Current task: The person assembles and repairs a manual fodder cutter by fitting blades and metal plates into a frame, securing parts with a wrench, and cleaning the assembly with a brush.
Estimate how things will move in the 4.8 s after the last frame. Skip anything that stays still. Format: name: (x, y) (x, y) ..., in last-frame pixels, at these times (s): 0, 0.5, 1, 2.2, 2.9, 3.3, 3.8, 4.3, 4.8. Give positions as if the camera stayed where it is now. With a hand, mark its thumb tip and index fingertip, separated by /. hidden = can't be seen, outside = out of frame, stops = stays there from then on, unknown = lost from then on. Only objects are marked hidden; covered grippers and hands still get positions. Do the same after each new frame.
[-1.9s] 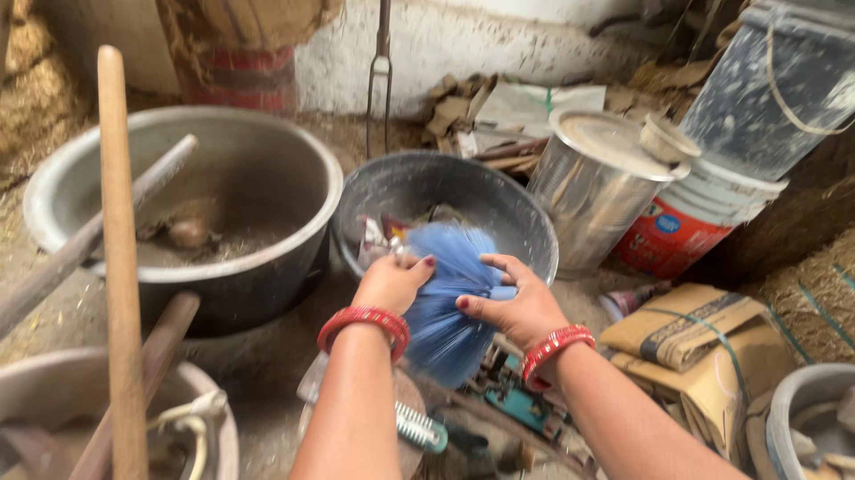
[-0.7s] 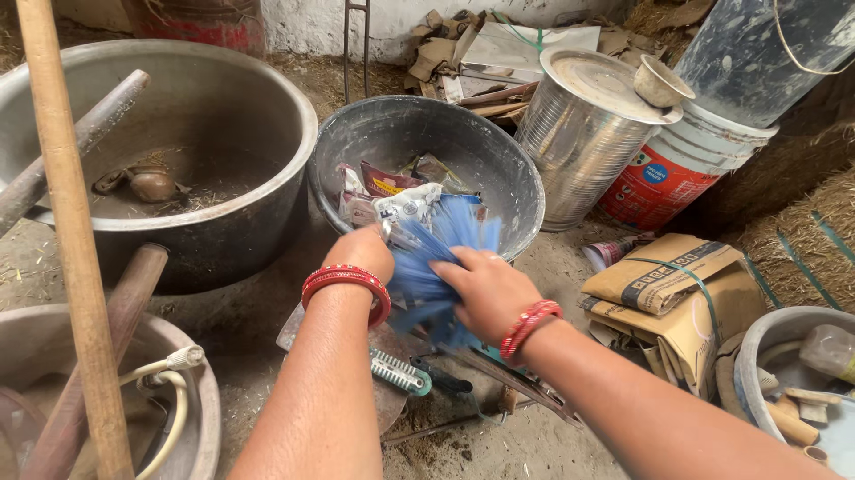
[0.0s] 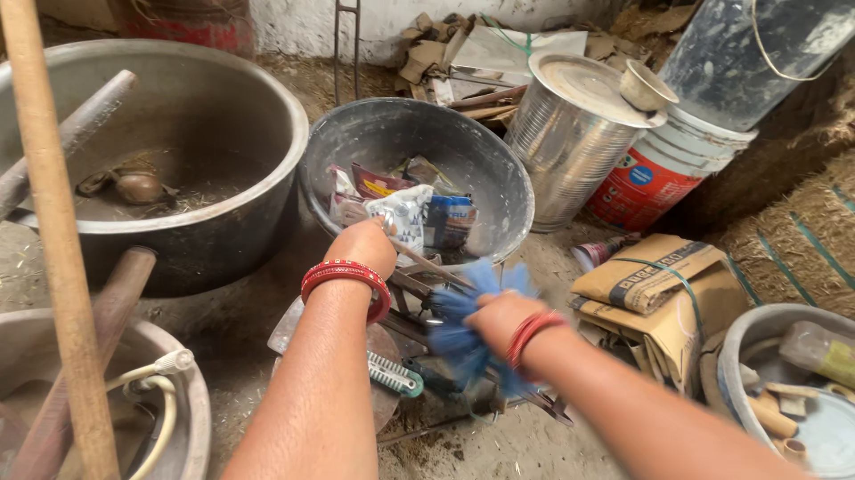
blue round bristle brush: (481, 327) (513, 320) (581, 267) (592, 298) (459, 274) (479, 218) (456, 213) (414, 255) (524, 280)
silver combination wrench: hidden (483, 251) (499, 262) (452, 253) (433, 229) (420, 214) (358, 196) (330, 177) (362, 185)
left hand: (377, 244)/(391, 227) (463, 264)/(467, 259) (473, 277)/(476, 274) (436, 266)/(439, 258) (407, 233)/(411, 213) (410, 225)/(418, 212) (380, 197)/(358, 194) (351, 178)/(326, 180) (387, 187)/(377, 190)
right hand: (490, 336)/(471, 327) (536, 360)/(503, 337) (589, 306)/(571, 264) (594, 332)/(576, 306) (474, 287)/(464, 257) (490, 247)/(478, 209) (474, 246)/(446, 217) (411, 302)/(397, 292) (548, 292)/(509, 286)

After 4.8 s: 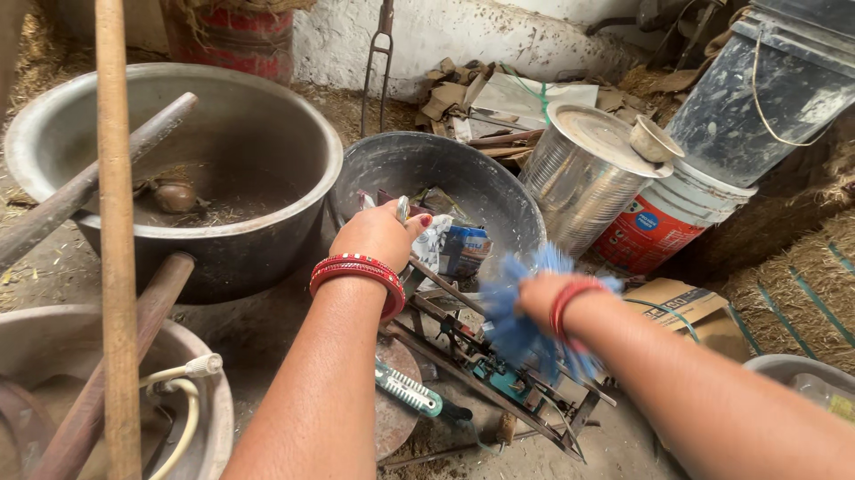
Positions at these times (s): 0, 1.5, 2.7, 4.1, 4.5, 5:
blue round bristle brush: (541, 313) (464, 259) stops
silver combination wrench: (402, 212) (464, 252) (487, 330) (474, 319) (486, 342) (484, 342)
left hand: (426, 216)/(414, 218) (467, 203)/(472, 231) (437, 305)/(438, 290) (461, 315)/(433, 330) (436, 313)/(424, 318) (429, 315)/(420, 320)
right hand: (565, 326)/(526, 318) (478, 297)/(475, 289) (524, 347)/(515, 337) (499, 345)/(498, 328) (533, 360)/(519, 353) (518, 362)/(517, 366)

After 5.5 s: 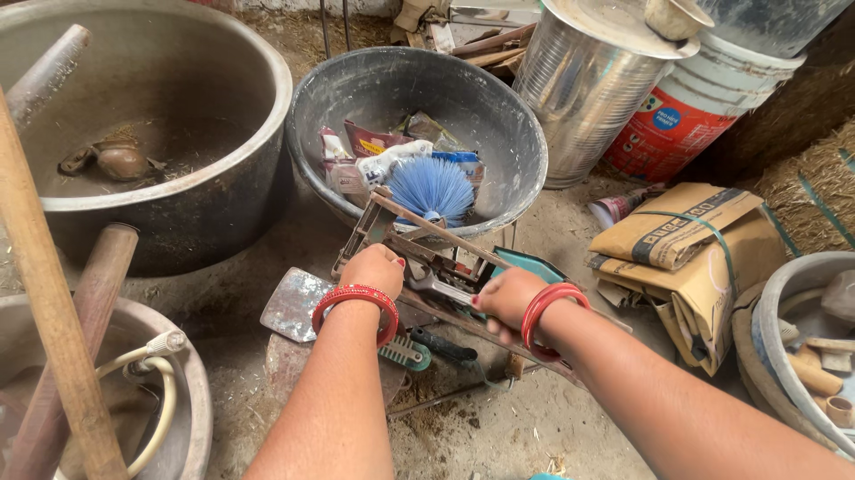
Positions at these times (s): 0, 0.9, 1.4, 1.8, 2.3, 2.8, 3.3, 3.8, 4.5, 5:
silver combination wrench: (457, 295) (459, 294) (469, 275) (472, 279) (456, 278) (442, 280) (456, 277) (429, 289) (445, 282) (469, 265)
left hand: (399, 261)/(393, 264) (399, 264)/(391, 268) (398, 264)/(391, 268) (399, 265)/(392, 268) (399, 266)/(392, 271) (397, 269)/(393, 275) (399, 268)/(393, 271) (399, 266)/(392, 268) (397, 272)/(397, 273) (397, 282)/(396, 277)
right hand: (475, 300)/(479, 313) (481, 308)/(480, 308) (495, 290)/(495, 282) (493, 289)/(483, 283) (471, 284)/(468, 290) (469, 299)/(471, 305) (466, 279)/(453, 270) (449, 322)/(442, 306) (457, 293)/(449, 283) (483, 286)/(485, 270)

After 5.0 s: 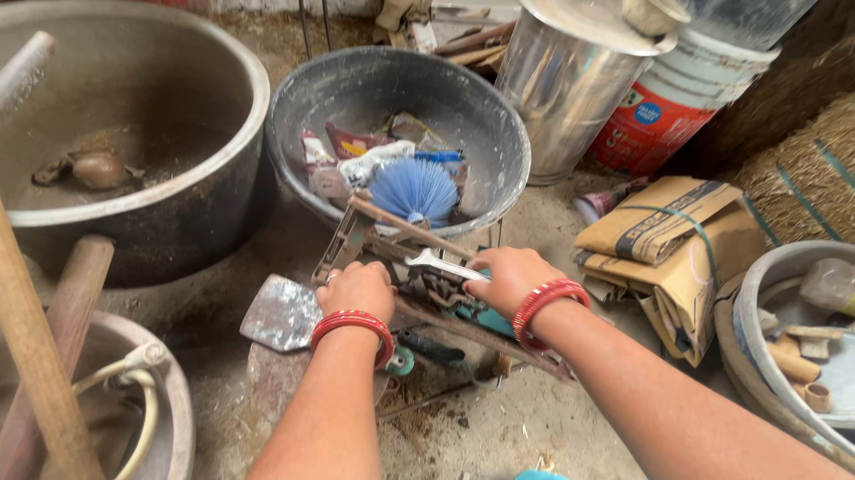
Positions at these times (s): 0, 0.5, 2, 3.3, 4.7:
silver combination wrench: (457, 269) (489, 261) (489, 322) (482, 323) (513, 320)
rusty metal cutter frame with teal parts: (444, 291) (448, 305) (475, 301) (466, 302) (456, 302)
left hand: (386, 288)/(385, 283) (423, 235)/(395, 249) (456, 260)/(459, 263) (483, 250)/(479, 260) (497, 274)/(494, 279)
right hand: (471, 290)/(473, 274) (513, 285)/(520, 276) (522, 343)/(512, 341) (497, 340)/(495, 330) (534, 331)/(526, 330)

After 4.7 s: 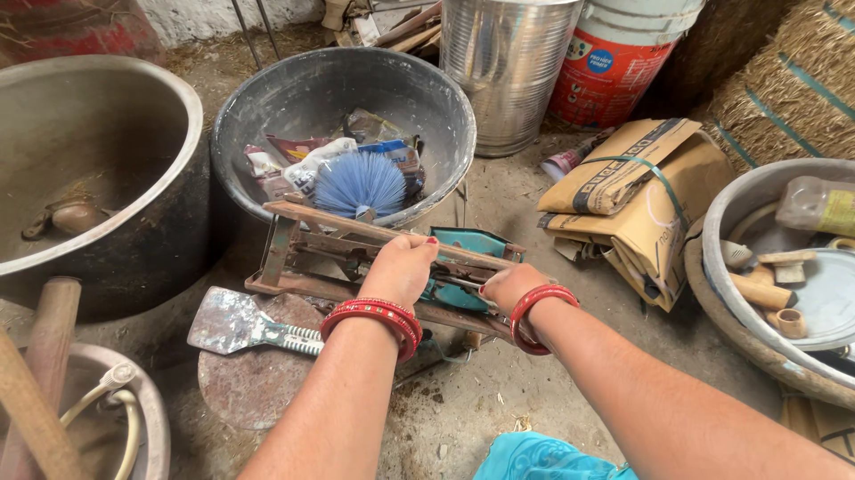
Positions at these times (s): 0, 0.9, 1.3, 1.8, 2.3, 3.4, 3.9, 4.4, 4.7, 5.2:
silver combination wrench: (465, 283) (462, 278) (474, 271) (454, 223) (439, 226) (489, 163) (504, 137) (580, 82) (620, 81) (624, 79)
rusty metal cutter frame with teal parts: (401, 273) (399, 273) (415, 270) (399, 280) (397, 272) (417, 255) (469, 241) (517, 203) (526, 194) (538, 216)
left hand: (433, 242)/(436, 247) (428, 240)/(429, 245) (415, 242)/(419, 237) (361, 248)/(366, 250) (317, 204)/(324, 222) (429, 209)/(414, 203) (520, 208)/(509, 194) (590, 194)/(579, 188) (580, 224)/(582, 218) (518, 169)/(505, 138)
right hand: (484, 289)/(480, 290) (492, 289)/(491, 289) (501, 290)/(503, 283) (473, 241)/(483, 242) (453, 251)/(452, 249) (478, 194)/(499, 185) (505, 188)/(519, 176) (567, 155)/(600, 138) (601, 150)/(630, 137) (605, 149)/(632, 137)

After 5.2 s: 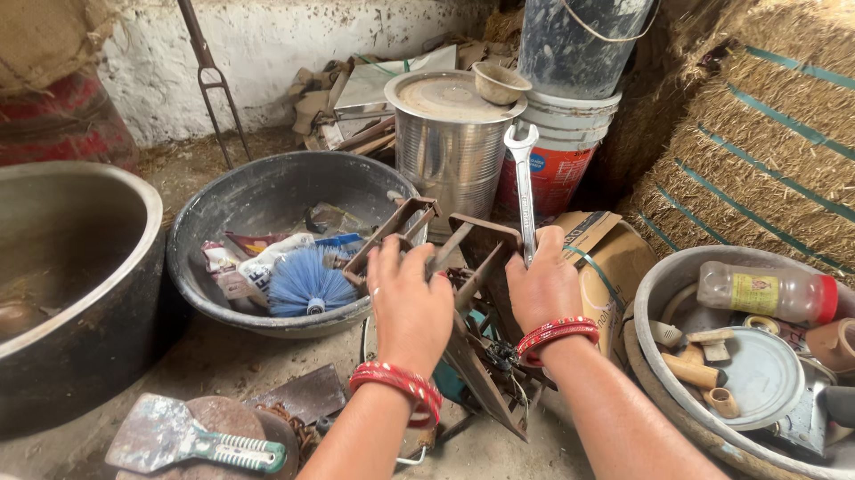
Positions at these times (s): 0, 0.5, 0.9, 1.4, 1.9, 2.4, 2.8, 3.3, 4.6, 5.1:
silver combination wrench: (525, 197) (476, 200) (461, 185) (430, 176) (437, 213) (425, 268) (440, 284) (407, 270) (379, 233) (358, 246)
rusty metal cutter frame with teal parts: (461, 313) (442, 312) (420, 314) (380, 315) (386, 334) (389, 340) (388, 353) (378, 355) (388, 355) (385, 358)
left hand: (439, 273)/(428, 246) (395, 293)/(332, 268) (378, 285)/(341, 237) (339, 251)/(331, 209) (352, 254)/(367, 243) (358, 280)/(347, 266) (354, 309)/(347, 289) (342, 304)/(340, 265) (355, 308)/(359, 278) (357, 323)/(364, 293)
right hand: (516, 254)/(538, 243) (481, 257)/(498, 245) (466, 252)/(481, 237) (435, 247)/(449, 238) (440, 275)/(458, 261) (437, 323)/(460, 314) (475, 305)/(495, 301) (455, 267)/(456, 239) (368, 205)/(366, 177) (352, 225)/(331, 152)

